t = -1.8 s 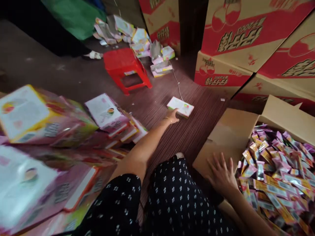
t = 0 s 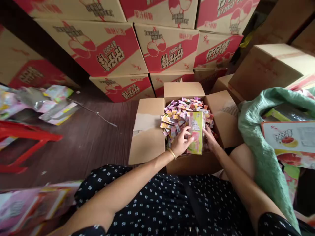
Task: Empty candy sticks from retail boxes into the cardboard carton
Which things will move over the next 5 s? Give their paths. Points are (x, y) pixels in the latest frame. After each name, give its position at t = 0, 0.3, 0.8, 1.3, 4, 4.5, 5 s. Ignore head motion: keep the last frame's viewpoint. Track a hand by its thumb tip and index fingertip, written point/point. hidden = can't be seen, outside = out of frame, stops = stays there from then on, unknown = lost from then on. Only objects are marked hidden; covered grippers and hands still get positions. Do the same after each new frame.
green and pink retail candy box: (196, 132) (192, 132) (196, 128) (189, 124) (193, 95) (193, 97) (204, 103)
bunch of green-wrapped candy sticks: hidden hidden hidden (186, 124) (189, 132) stops
left hand: (192, 140)/(191, 129) (192, 141)/(191, 126) (191, 133)/(195, 122) (172, 119)/(179, 112) (178, 100)/(179, 104) (180, 97)/(181, 98) (175, 97)/(180, 95)
right hand: (200, 128)/(202, 124) (189, 132)/(200, 124) (189, 128)/(205, 121) (202, 130)/(201, 129) unknown

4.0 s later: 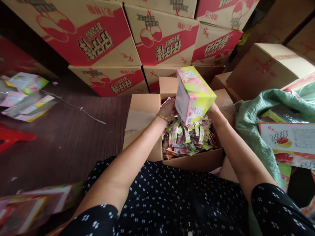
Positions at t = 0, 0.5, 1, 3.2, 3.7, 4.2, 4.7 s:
green and pink retail candy box: (194, 94) (195, 95) (209, 102) hidden hidden (271, 131) (271, 131)
bunch of green-wrapped candy sticks: (190, 133) (189, 132) (189, 132) (189, 132) (189, 126) (192, 127) (189, 119)
left hand: (177, 98)/(179, 102) (181, 95)/(181, 95) (176, 96)/(181, 93) (170, 122)/(171, 121) (175, 129)/(174, 119) (187, 128)/(184, 116) (191, 116)/(188, 108)

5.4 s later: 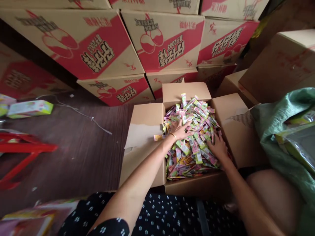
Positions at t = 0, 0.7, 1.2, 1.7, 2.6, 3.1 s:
green and pink retail candy box: (300, 143) (300, 143) (300, 143) (300, 143) outside outside
bunch of green-wrapped candy sticks: (195, 134) (194, 135) (196, 137) (198, 138) (274, 215) (274, 215)
green woven sack: (288, 141) (288, 141) (288, 141) (288, 141) (288, 141) outside
left hand: (194, 132)/(190, 121) (206, 123)/(206, 115) (178, 140)/(176, 130) (195, 145)/(192, 132) outside/(310, 178) (278, 142)/(274, 143)
right hand: (208, 141)/(215, 134) (204, 159)/(204, 150) (198, 160)/(200, 149) (210, 152)/(212, 149) outside outside

